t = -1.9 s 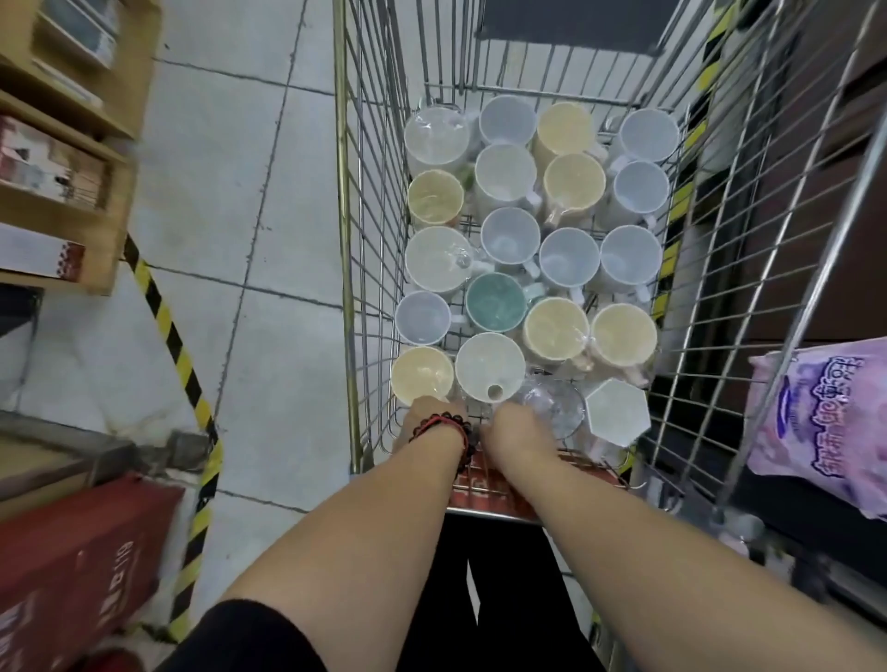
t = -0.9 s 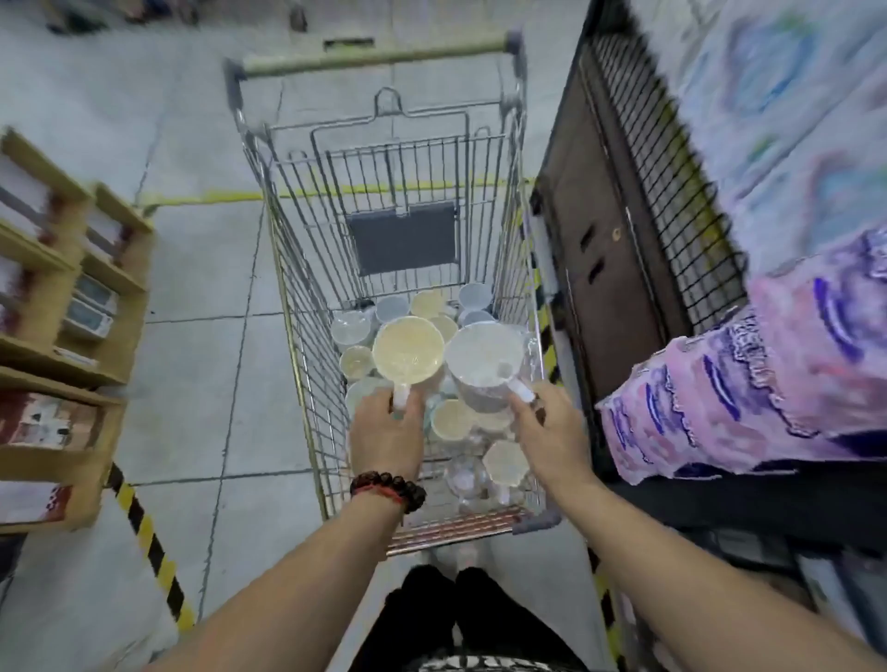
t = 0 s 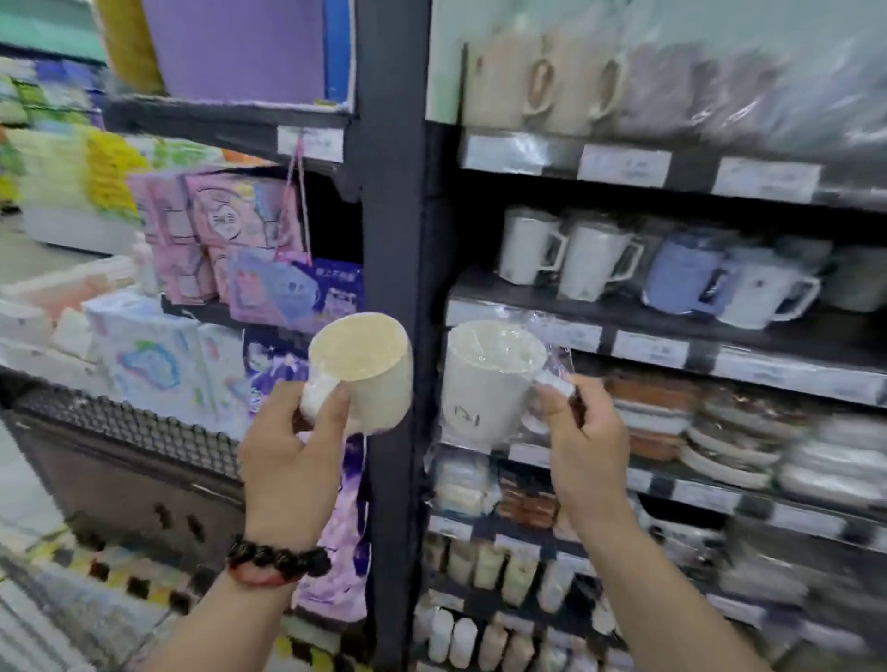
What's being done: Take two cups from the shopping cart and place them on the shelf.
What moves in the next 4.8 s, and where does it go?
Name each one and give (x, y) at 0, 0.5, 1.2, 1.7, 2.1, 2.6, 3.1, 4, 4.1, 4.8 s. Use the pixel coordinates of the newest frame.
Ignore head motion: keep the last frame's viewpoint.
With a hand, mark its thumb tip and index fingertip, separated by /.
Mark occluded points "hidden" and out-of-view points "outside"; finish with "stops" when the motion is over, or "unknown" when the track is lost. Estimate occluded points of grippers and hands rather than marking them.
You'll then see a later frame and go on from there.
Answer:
cream yellow mug: (362, 370) (880, 378) outside outside outside outside (883, 288) outside outside outside
round white mug in plastic wrap: (491, 380) outside outside outside outside outside outside outside outside outside
left hand: (340, 389)/(326, 425) (792, 369)/(762, 402) outside outside/(880, 299) outside outside/(871, 273) (856, 284)/(832, 259) (885, 282)/(849, 248) outside/(859, 244) (793, 385)/(757, 372)
right hand: (545, 385)/(544, 402) outside outside outside outside outside outside outside outside (849, 373)/(830, 360)

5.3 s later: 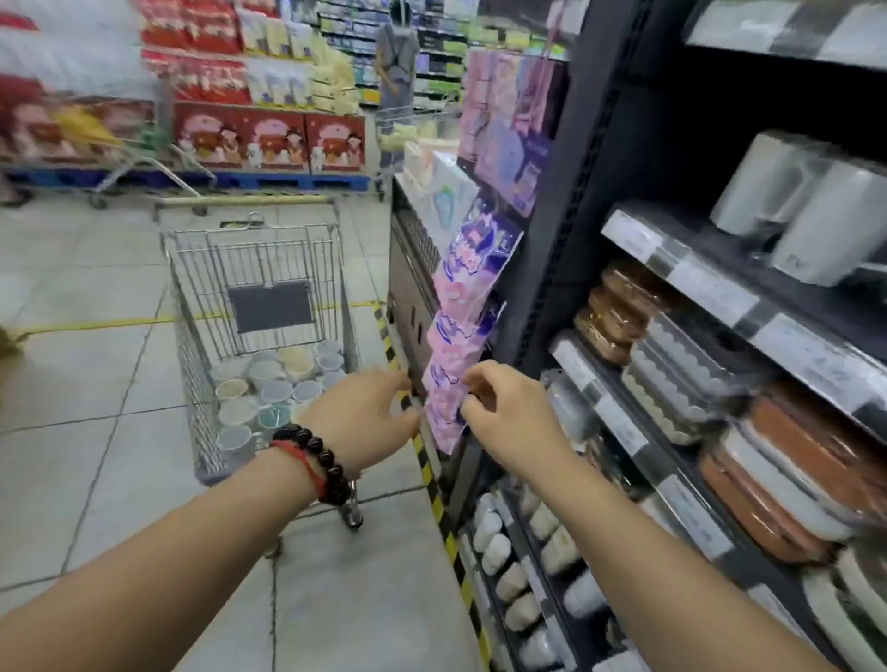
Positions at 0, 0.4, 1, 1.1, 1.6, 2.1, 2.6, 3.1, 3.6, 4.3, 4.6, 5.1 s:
clear plastic mug: hidden hidden (317, 454) (317, 454) (317, 454) (317, 454) (291, 446) (277, 413) (331, 267) (570, 246) (803, 344) outside
white hexagonal mug: hidden (345, 438) (345, 438) (345, 438) (345, 438) (345, 438) (344, 433) (328, 397) (388, 265) (635, 269) outside hidden
left hand: (419, 402)/(413, 383) (272, 395)/(269, 395) (260, 366)/(255, 380) (261, 381)/(258, 391) (294, 437)/(288, 444) (321, 482)/(309, 494) (287, 448)/(277, 460) (265, 419)/(255, 420) (313, 271)/(310, 277) (509, 230)/(512, 244) (703, 307)/(705, 319) outside
right hand: (468, 400)/(461, 387) (324, 382)/(322, 374) (307, 359)/(304, 358) (305, 367)/(302, 367) (321, 422)/(326, 426) (332, 456)/(340, 461) (334, 452)/(346, 458) (334, 408)/(336, 414) (396, 279)/(394, 284) (652, 297)/(629, 325) outside unknown

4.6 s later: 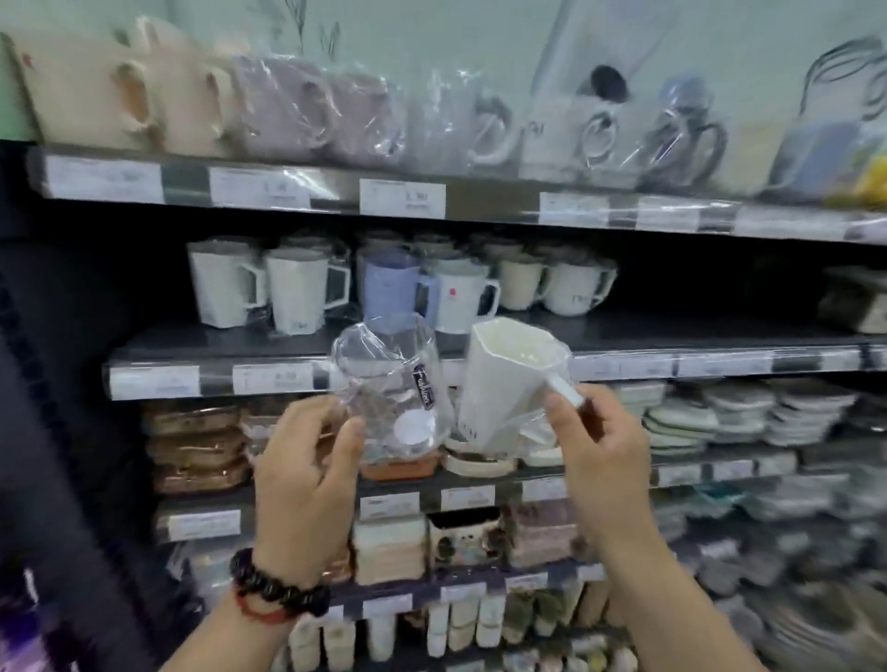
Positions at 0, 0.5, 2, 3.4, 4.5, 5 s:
clear plastic mug: (392, 387) (562, 334) (562, 299) (553, 293) hidden hidden
white hexagonal mug: (509, 384) (674, 326) (607, 296) (604, 294) hidden hidden
left hand: (353, 418)/(353, 421) (564, 346)/(552, 358) (584, 295)/(561, 249) (569, 294)/(560, 275) outside outside
right hand: (550, 393)/(554, 421) (719, 330)/(715, 350) (633, 286)/(633, 287) (651, 291)/(653, 277) outside outside

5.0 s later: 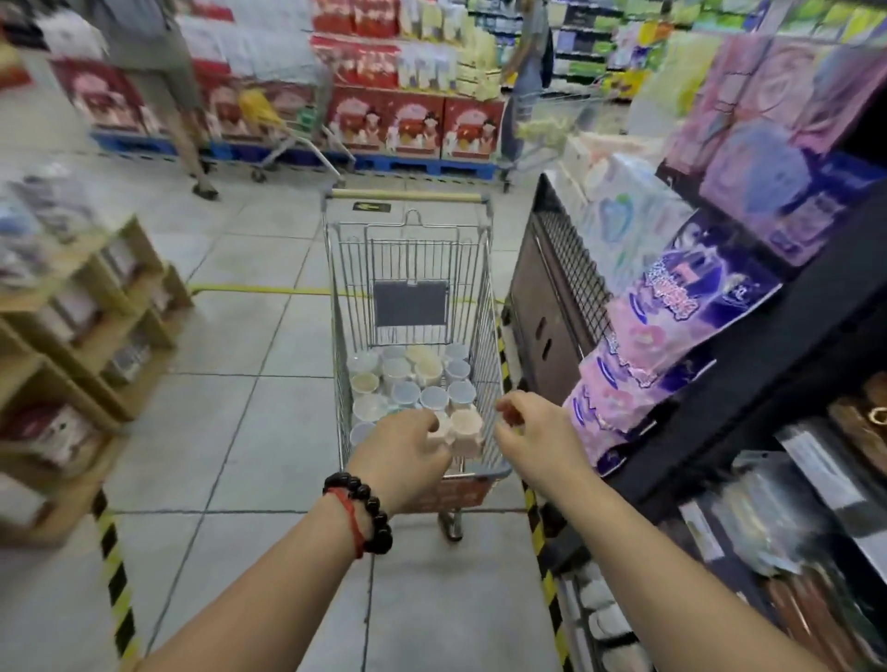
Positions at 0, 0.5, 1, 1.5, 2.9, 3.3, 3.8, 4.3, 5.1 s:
small bluish-white mug: (362, 435) (362, 435) (362, 435) (362, 435) (404, 361) (497, 282) (727, 283) outside hidden
pink mug with cream rim: (438, 424) (438, 424) (438, 424) (438, 424) (455, 371) (558, 296) (801, 355) hidden hidden
left hand: (443, 437)/(438, 429) (412, 368)/(404, 363) (414, 397)/(409, 392) (401, 443)/(392, 417) (402, 367)/(402, 378) (489, 284)/(481, 299) (699, 287)/(681, 297) outside unknown
right hand: (500, 422)/(494, 408) (464, 374)/(461, 371) (449, 403)/(450, 405) (445, 447)/(450, 435) (469, 374)/(469, 382) (577, 302)/(572, 316) (858, 391)/(835, 403) unknown

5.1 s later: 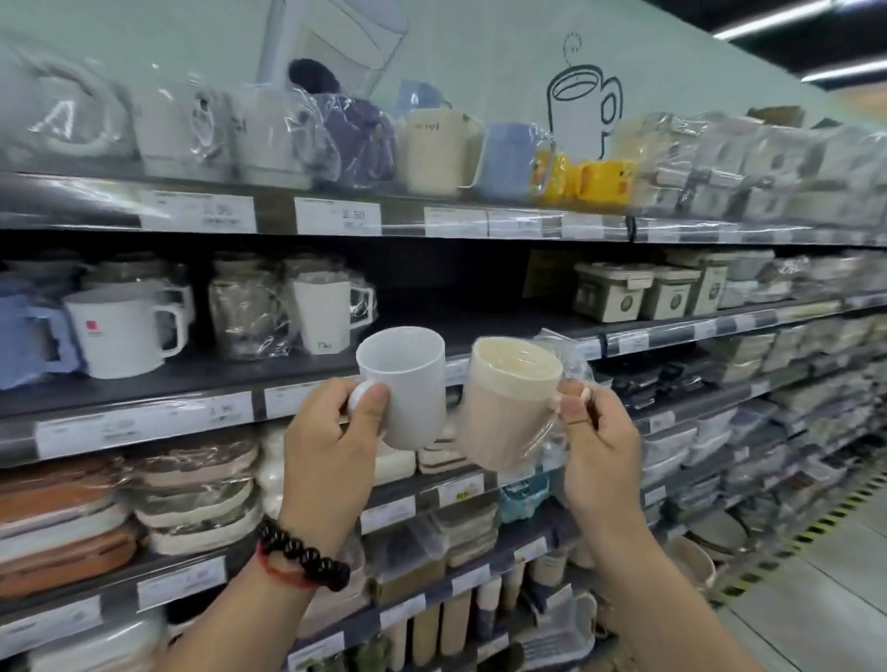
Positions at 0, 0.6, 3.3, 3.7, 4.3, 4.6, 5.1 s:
small bluish-white mug: (403, 385) (444, 303) hidden hidden (369, 273) stops
pink mug with cream rim: (507, 403) (509, 300) (407, 272) stops
left hand: (375, 384)/(377, 411) (438, 291)/(432, 312) unknown
right hand: (570, 390)/(561, 406) (537, 286)/(535, 298) (424, 260)/(429, 260) (425, 260)/(429, 259) (443, 271)/(436, 268) (448, 295)/(435, 287) (360, 412)/(339, 403)

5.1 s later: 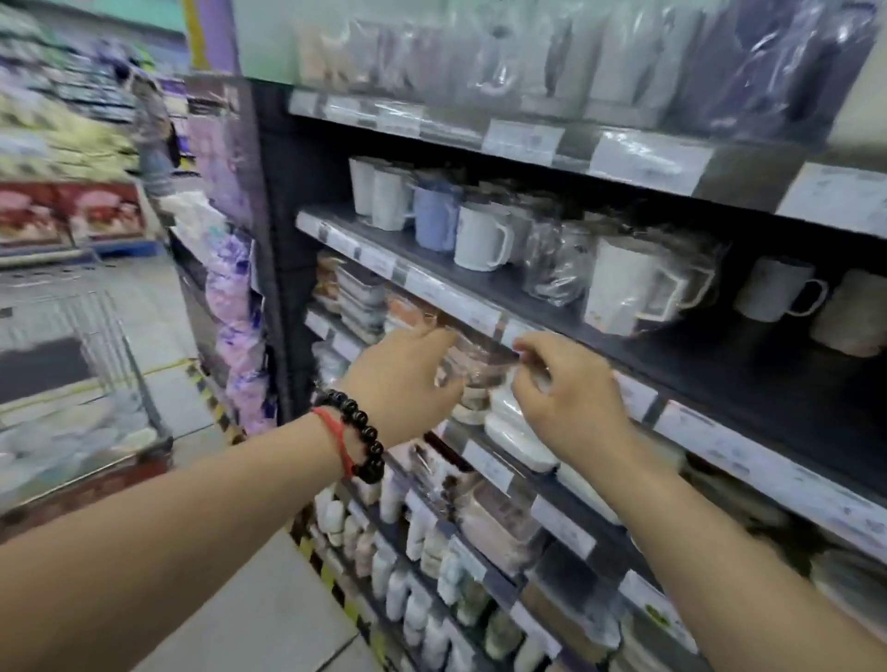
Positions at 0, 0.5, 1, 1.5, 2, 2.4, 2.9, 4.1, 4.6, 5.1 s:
teal mug: hidden (59, 477) (59, 477) (59, 477) (59, 477) (59, 477) (59, 477) (57, 460) (43, 309) (121, 240)
pink mug with cream rim: hidden hidden (140, 448) (140, 448) (140, 448) (140, 448) (140, 448) (113, 446) (108, 312) (164, 253)
left hand: (462, 367)/(457, 342) (33, 424)/(39, 412) outside outside (5, 415)/(10, 410) (64, 440)/(59, 433) (72, 469)/(84, 461) (33, 458)/(32, 464) (12, 309)/(13, 317) (106, 232)/(101, 241)
right hand: (519, 371)/(511, 350) (111, 416)/(107, 395) (60, 412)/(53, 402) (42, 397)/(36, 393) (64, 400)/(59, 400) (106, 434)/(123, 425) (136, 451)/(154, 442) (120, 437)/(124, 442) (112, 307)/(111, 308) (167, 248)/(158, 242)

